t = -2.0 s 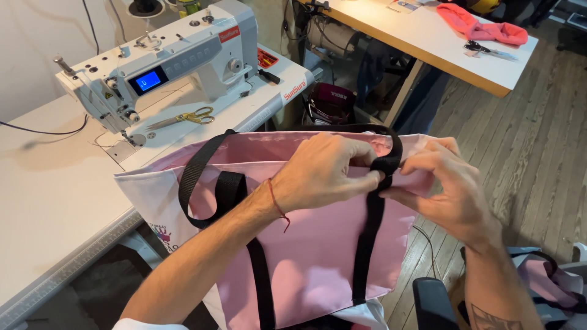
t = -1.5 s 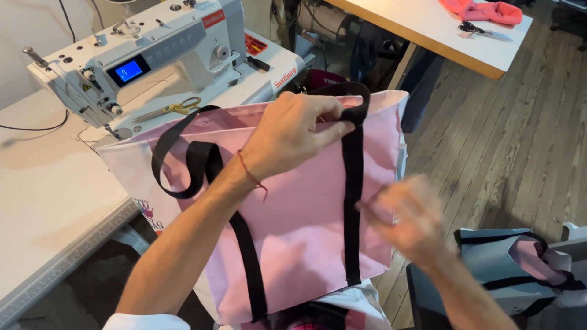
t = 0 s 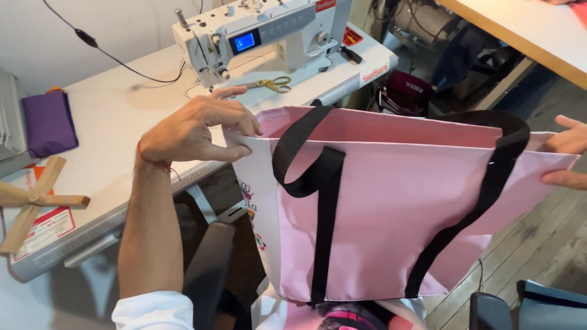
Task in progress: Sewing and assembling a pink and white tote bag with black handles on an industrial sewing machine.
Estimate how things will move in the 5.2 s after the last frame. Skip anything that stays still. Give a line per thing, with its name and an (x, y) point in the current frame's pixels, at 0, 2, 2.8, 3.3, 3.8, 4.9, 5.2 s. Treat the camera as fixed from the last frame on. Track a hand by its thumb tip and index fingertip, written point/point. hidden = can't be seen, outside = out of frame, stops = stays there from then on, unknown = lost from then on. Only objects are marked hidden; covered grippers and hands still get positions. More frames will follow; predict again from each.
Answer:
pink and white tote bag with black handles: (381, 211) (248, 174) outside (51, 221) (80, 201) (73, 192) (74, 189)
gold-handled scissors: (264, 84) (264, 84) (264, 84) (264, 84) (264, 84) (258, 134) (266, 128)
left hand: (245, 155)/(248, 144) (105, 210)/(122, 202) unknown

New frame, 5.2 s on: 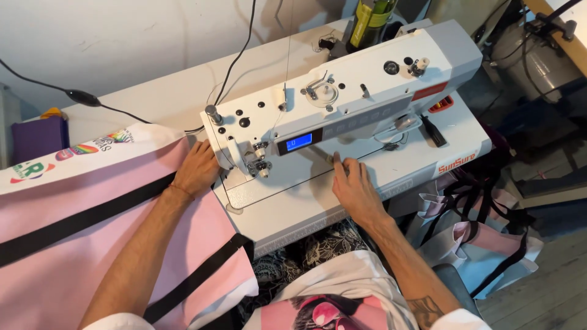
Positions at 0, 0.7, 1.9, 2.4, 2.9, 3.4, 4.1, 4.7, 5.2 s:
pink and white tote bag with black handles: (105, 234) (97, 239) (108, 266) (100, 278) (110, 265) (104, 272) (121, 243) (142, 204) (134, 212)
left hand: (223, 167)/(224, 158) (220, 168)/(221, 156) (222, 177)/(214, 172) (217, 201)/(218, 191) (236, 259)/(224, 252) (226, 259)/(228, 235) (226, 240)/(234, 218) (231, 208)/(240, 185) (242, 204)/(228, 173)

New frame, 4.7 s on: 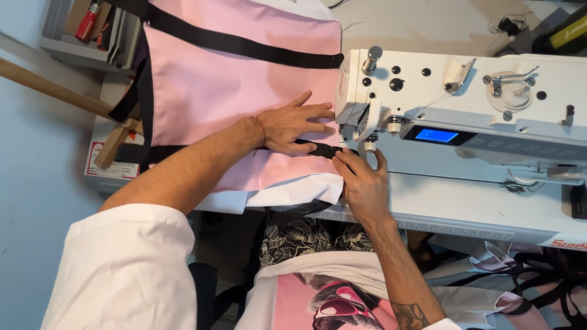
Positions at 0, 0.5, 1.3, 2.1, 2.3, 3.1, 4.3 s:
pink and white tote bag with black handles: (240, 101) (231, 105) (230, 101) (225, 94) (226, 91) (230, 89) (238, 88)
left hand: (311, 149)/(331, 133) (323, 152)/(327, 115) (329, 153)/(313, 140) (328, 166)/(318, 159) (330, 165)/(321, 159) (314, 188)/(318, 165) (329, 169)/(326, 150)
right hand: (344, 173)/(336, 159) (336, 178)/(331, 157) (337, 170)/(333, 155) (312, 199)/(313, 181) (308, 200)/(306, 189) (337, 187)/(338, 171) (364, 176)/(343, 145)

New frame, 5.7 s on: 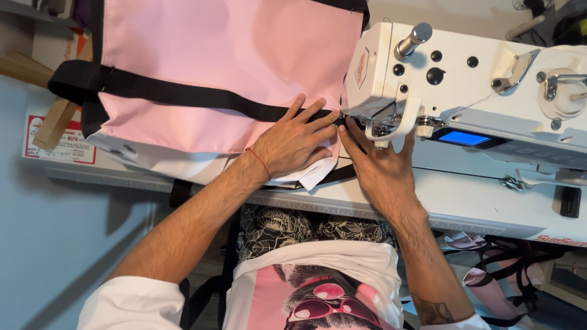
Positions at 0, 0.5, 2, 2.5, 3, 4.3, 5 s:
pink and white tote bag with black handles: (225, 64) (226, 64) (235, 62) (230, 50) (230, 52) (233, 55) (222, 45)
left hand: (331, 155)/(330, 131) (331, 155)/(330, 130) (330, 154)/(329, 130) (329, 152)/(329, 127) (328, 152)/(327, 128) (331, 154)/(330, 126) (328, 150)/(335, 117)
right hand: (358, 159)/(346, 128) (356, 160)/(348, 134) (484, 177)/(506, 166) (476, 180)/(497, 161) (477, 179)/(500, 158) (344, 144)/(349, 137) (335, 124)/(341, 126)

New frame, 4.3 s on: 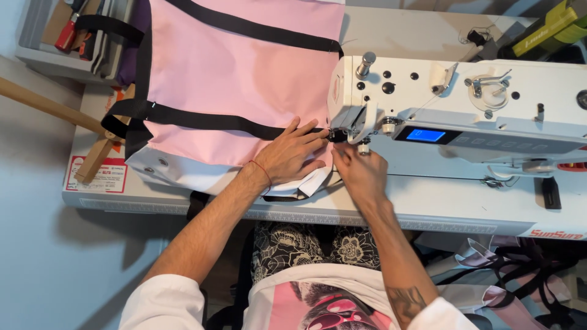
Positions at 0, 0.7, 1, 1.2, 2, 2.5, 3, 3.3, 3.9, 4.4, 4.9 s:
pink and white tote bag with black handles: (238, 87) (230, 80) (220, 78) (221, 78) (232, 77) (234, 81) (231, 85) (229, 85) (227, 90) (228, 89) (236, 86)
right hand: (336, 156)/(339, 150) (327, 141)/(333, 142) (348, 167)/(351, 166) (452, 185)/(451, 176) (478, 185)/(484, 175) (387, 180)/(392, 172) (454, 195)/(460, 192) (483, 198)/(507, 181) (467, 203)/(493, 177) (461, 208)/(487, 179) (469, 207)/(476, 195)

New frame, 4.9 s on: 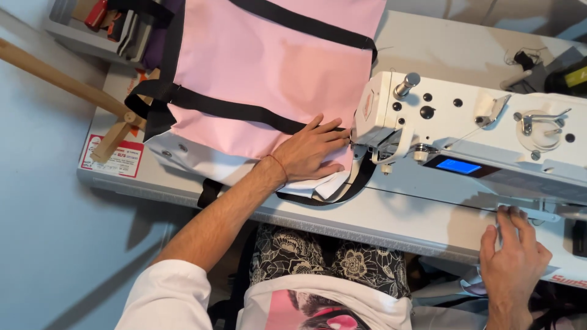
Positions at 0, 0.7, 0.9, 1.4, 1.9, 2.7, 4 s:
right hand: (491, 232)/(500, 221) (489, 225)/(502, 212) (488, 221)/(503, 207) (488, 220)/(530, 199) (487, 224)/(529, 208) (489, 225)/(505, 209) (490, 224)/(523, 207)

